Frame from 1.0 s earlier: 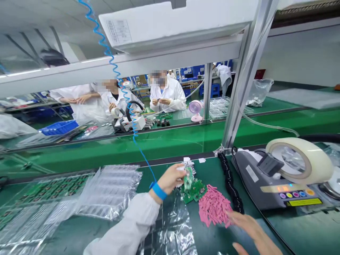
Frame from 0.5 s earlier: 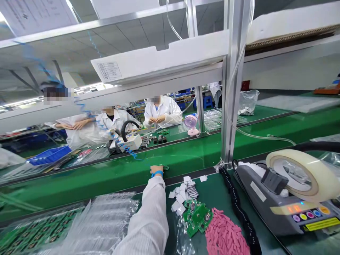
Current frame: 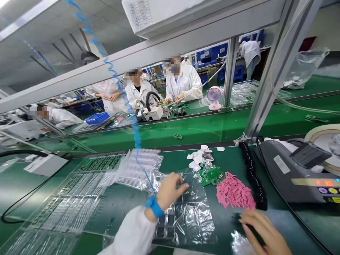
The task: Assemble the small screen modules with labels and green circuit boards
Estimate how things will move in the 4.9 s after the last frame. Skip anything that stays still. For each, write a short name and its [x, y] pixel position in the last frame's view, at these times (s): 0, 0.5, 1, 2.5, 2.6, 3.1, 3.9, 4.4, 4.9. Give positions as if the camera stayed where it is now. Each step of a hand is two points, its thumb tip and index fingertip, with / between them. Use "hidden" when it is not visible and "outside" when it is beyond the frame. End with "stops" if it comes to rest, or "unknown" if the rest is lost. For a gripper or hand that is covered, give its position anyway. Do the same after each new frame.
clear plastic screen frame: hidden hidden [167, 208] [234, 221] [243, 228] [263, 241] outside outside outside
small dark LCD screen: hidden hidden hidden hidden [273, 204] [274, 223] outside hidden outside
left hand: [187, 183]/[183, 181] [179, 215]/[177, 214] [168, 207]/[168, 211] [239, 218]/[236, 212] [247, 225]/[244, 220] [262, 223]/[263, 226] outside outside unknown

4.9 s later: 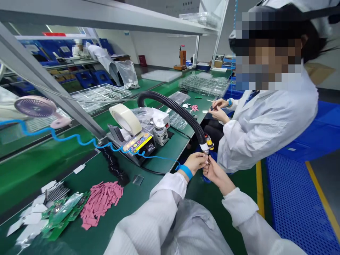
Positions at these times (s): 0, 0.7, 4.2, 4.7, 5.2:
clear plastic screen frame: [203, 161] [205, 166] hidden hidden outside
left hand: [206, 153]/[208, 154] [207, 160]/[210, 166] unknown
right hand: [205, 157]/[200, 159] [211, 161]/[210, 159] [200, 161]/[199, 161] [207, 153]/[206, 153] [203, 164]/[202, 162]

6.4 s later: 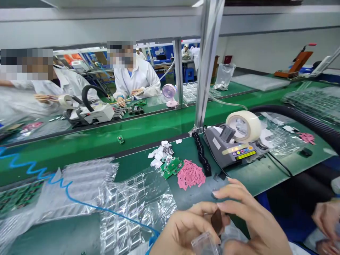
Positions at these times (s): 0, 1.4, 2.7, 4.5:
clear plastic screen frame: [205, 245] [183, 225] outside outside
small dark LCD screen: [217, 221] [190, 209] [185, 229] [193, 228]
left hand: outside/[224, 253] [177, 223]/[190, 213] outside/[183, 252] outside/[198, 254]
right hand: [221, 237]/[218, 212] [204, 220]/[209, 231] [203, 238]/[197, 217] [202, 216]/[201, 227]

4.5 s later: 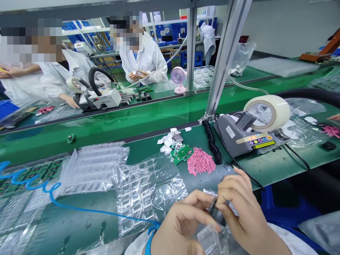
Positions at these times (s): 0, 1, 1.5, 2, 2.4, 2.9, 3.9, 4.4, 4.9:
clear plastic screen frame: [209, 241] hidden hidden [212, 243] [217, 242] [219, 239] [191, 214] [200, 227] [208, 215]
small dark LCD screen: [215, 209] hidden hidden [216, 213] [219, 209] [220, 207] [204, 197] [216, 209] [208, 215]

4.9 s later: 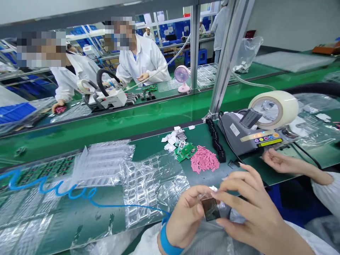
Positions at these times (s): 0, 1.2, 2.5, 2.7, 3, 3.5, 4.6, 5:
clear plastic screen frame: [210, 209] [228, 196] [174, 198] [176, 199] [174, 203] hidden [219, 211] [218, 210]
small dark LCD screen: [210, 209] [228, 196] [174, 198] [176, 199] [174, 203] hidden [219, 212] [218, 212]
white square label: [191, 127] [191, 127] [191, 127] [191, 127] [191, 127] hidden [222, 200] [221, 201]
left hand: [203, 205]/[213, 193] [219, 197]/[228, 185] [166, 196]/[178, 187] [168, 196]/[180, 189] [168, 197]/[178, 194] unknown
right hand: [216, 215]/[215, 198] [271, 145]/[263, 148] [211, 170]/[212, 171] [206, 169]/[207, 170] [190, 141]/[192, 138] [185, 129]/[187, 127] [221, 191]/[210, 189] [222, 191]/[216, 195]

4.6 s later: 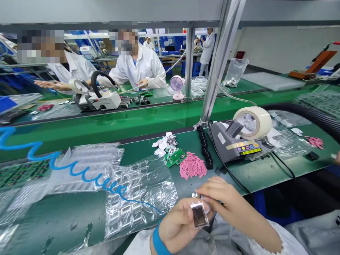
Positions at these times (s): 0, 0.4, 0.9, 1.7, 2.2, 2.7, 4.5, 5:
clear plastic screen frame: [199, 215] [198, 215] [184, 200] [175, 204] [184, 210] [190, 219] hidden hidden
small dark LCD screen: [199, 216] [198, 216] [184, 201] [175, 205] [184, 211] [190, 219] hidden hidden
white square label: [205, 206] [203, 206] [195, 193] [187, 195] [190, 193] hidden hidden hidden
pink connector strip: hidden hidden hidden [199, 175] [192, 203] [185, 210] hidden hidden
left hand: [193, 211]/[206, 209] [193, 209]/[205, 211] [177, 194]/[188, 193] [169, 198]/[183, 195] [178, 207]/[191, 205] [189, 215]/[197, 216] unknown
right hand: [203, 196]/[193, 195] [205, 197]/[199, 201] [215, 202]/[208, 205] [198, 174]/[201, 174] [200, 193]/[200, 203] [194, 199]/[193, 213] unknown

